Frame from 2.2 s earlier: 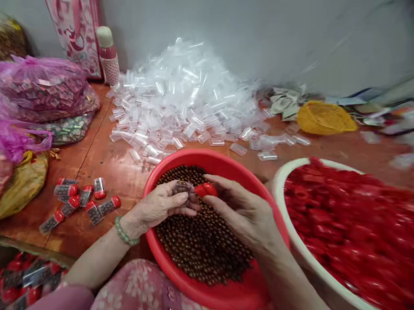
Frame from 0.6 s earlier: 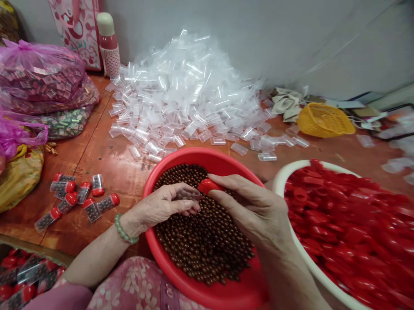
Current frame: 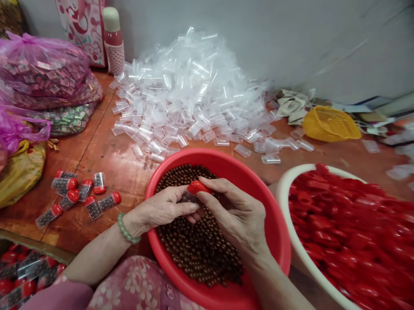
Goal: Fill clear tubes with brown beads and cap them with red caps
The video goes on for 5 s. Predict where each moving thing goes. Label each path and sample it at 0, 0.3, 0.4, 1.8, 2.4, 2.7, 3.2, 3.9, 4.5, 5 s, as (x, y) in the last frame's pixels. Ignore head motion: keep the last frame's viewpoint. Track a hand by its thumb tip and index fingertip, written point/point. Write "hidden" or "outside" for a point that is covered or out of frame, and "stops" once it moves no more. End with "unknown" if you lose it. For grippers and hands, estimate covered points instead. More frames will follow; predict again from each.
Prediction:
clear tube of brown beads: (189, 197) (188, 197) (188, 196) (174, 217) (92, 186) stops
red cap: (197, 188) (196, 188) (193, 187) (175, 207) hidden hidden hidden (108, 182) stops
clear plastic tube: hidden hidden hidden hidden hidden hidden (138, 160) (200, 212) (197, 211) (206, 220)
handful of brown beads: hidden hidden hidden hidden hidden hidden hidden (246, 200) (223, 198) (220, 201)
left hand: (209, 209)/(203, 209) (210, 206)/(204, 207) (206, 201)/(201, 205) (170, 188)/(181, 211) (135, 159)/(142, 152) (137, 156)/(141, 154) (137, 168)/(133, 162) (209, 221)/(209, 213) (204, 222)/(209, 206) (211, 232)/(216, 228)
right hand: (199, 194)/(198, 181) (200, 195)/(196, 183) (183, 210)/(191, 179) (171, 220)/(173, 194) (181, 194)/(182, 191) (165, 190)/(172, 189) (178, 207)/(185, 218) (273, 168)/(239, 183) (235, 178)/(220, 185) (228, 182)/(217, 188)

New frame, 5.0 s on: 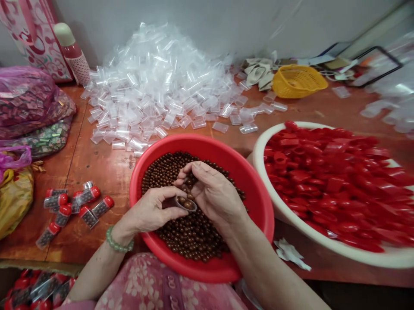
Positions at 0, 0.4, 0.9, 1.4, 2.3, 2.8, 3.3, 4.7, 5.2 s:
clear plastic tube: (184, 203) (178, 209) (176, 216) (176, 203) (175, 199) (169, 191) (167, 186) (184, 194) (179, 191)
left hand: (189, 214)/(194, 208) (182, 213)/(189, 211) (183, 221)/(187, 217) (179, 212)/(183, 205) (179, 206)/(182, 200) (171, 193)/(171, 189) (175, 189)/(173, 185) (191, 201)/(195, 194) (186, 197)/(191, 191)
right hand: (190, 164)/(186, 172) (181, 164)/(173, 168) (145, 196)/(144, 198) (183, 216)/(167, 217) (173, 200)/(165, 198) (196, 212)/(199, 174) (184, 175)/(184, 158) unknown

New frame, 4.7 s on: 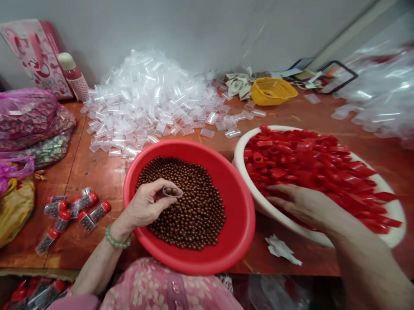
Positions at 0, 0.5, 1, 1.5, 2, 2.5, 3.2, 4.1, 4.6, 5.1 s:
clear plastic tube: (170, 192) (167, 189) (166, 189) (159, 189) (154, 187) (161, 193) (156, 190) (152, 191) (149, 208) (113, 196)
red cap: hidden hidden (242, 181) (173, 191) (165, 197) (162, 180) (154, 179) (146, 181) (142, 194) (106, 184)
left hand: (176, 197)/(180, 192) (172, 195)/(176, 189) (181, 198)/(175, 190) (176, 197)/(169, 190) (167, 190)/(163, 186) (173, 197)/(171, 195) (169, 195)/(168, 190) (157, 189)/(162, 195) (140, 180)/(151, 198) (87, 178)/(79, 173)

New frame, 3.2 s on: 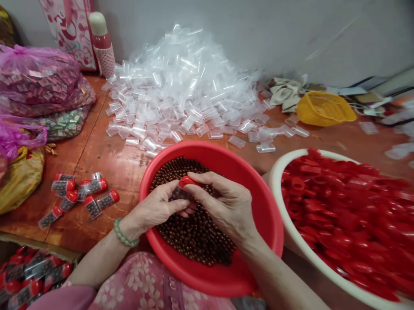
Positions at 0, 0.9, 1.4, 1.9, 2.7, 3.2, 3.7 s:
clear plastic tube: (180, 193) (177, 193) (169, 210) (129, 187) (83, 161) stops
red cap: (187, 182) (177, 182) (167, 195) (125, 173) (78, 150) stops
bunch of clear empty tubes: hidden hidden hidden hidden (160, 118) (215, 100) (202, 173)
left hand: (200, 204)/(195, 196) (192, 196)/(188, 200) (166, 178)/(173, 201) (101, 161)/(92, 153) (151, 107)/(151, 104) (209, 87)/(206, 75) (212, 157)/(209, 159)
right hand: (189, 185)/(186, 178) (172, 202)/(175, 174) (165, 209)/(162, 185) (203, 142)/(208, 132) (154, 127)/(158, 108) (200, 128)/(209, 86) (202, 177)/(199, 161)

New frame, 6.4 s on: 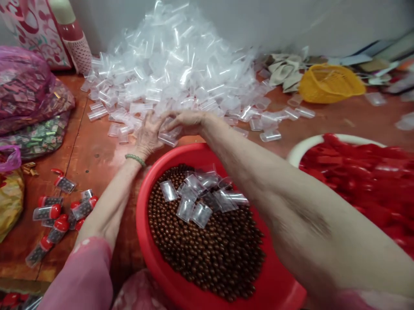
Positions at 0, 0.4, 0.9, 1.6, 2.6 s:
bunch of clear empty tubes: (168, 133) (216, 165) (210, 182) stops
right hand: (162, 133)/(158, 124) (227, 181)/(218, 162) (227, 208)/(222, 186) (220, 255)/(227, 252) (206, 250)/(192, 244)

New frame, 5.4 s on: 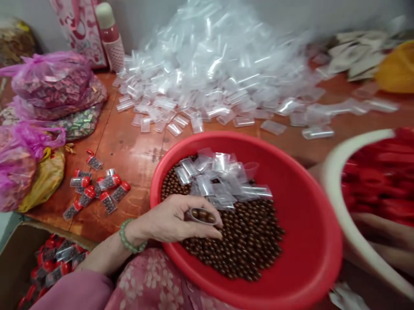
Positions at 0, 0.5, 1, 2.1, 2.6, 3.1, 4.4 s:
clear plastic tube: (201, 216) (195, 208) (203, 217) hidden hidden (195, 207) (200, 213)
left hand: (226, 234)/(221, 227) (222, 232)/(227, 222) (232, 238)/(231, 220) unknown

